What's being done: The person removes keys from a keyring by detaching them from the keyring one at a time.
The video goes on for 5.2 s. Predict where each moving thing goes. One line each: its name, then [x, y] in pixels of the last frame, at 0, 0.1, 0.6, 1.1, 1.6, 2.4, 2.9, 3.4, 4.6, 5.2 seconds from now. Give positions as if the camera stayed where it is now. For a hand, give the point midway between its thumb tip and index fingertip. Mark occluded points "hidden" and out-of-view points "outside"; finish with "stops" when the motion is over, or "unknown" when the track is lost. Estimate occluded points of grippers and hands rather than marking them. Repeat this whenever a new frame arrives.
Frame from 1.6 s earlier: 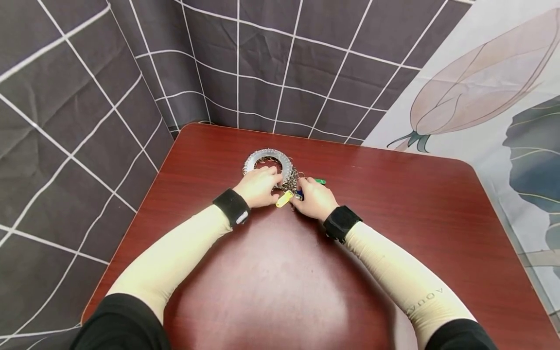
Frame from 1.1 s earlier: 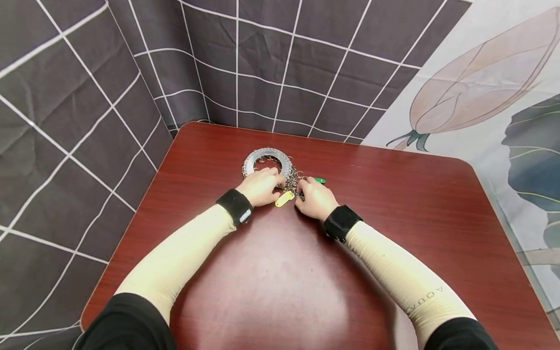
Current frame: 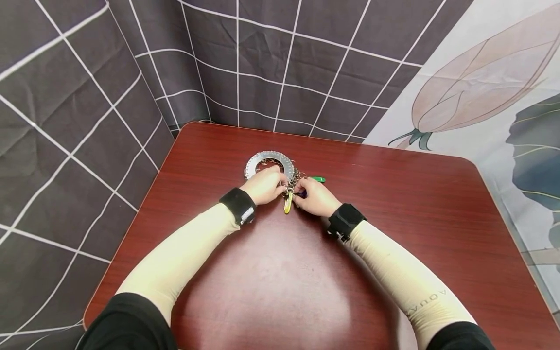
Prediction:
key with green tag: hidden hidden [291, 191] [290, 187] [297, 185] [304, 186] stops

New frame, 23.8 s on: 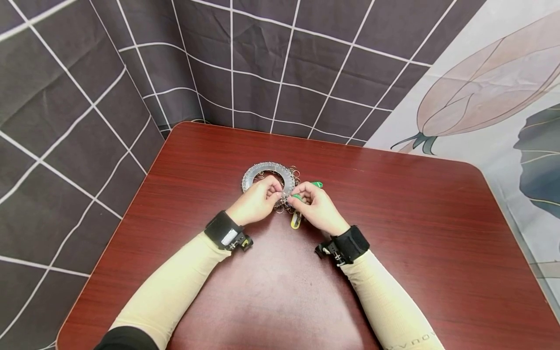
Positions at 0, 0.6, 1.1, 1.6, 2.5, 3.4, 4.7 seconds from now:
key with green tag: [297, 196] [299, 196] [300, 194] [297, 195] [299, 198] [299, 210] [299, 208]

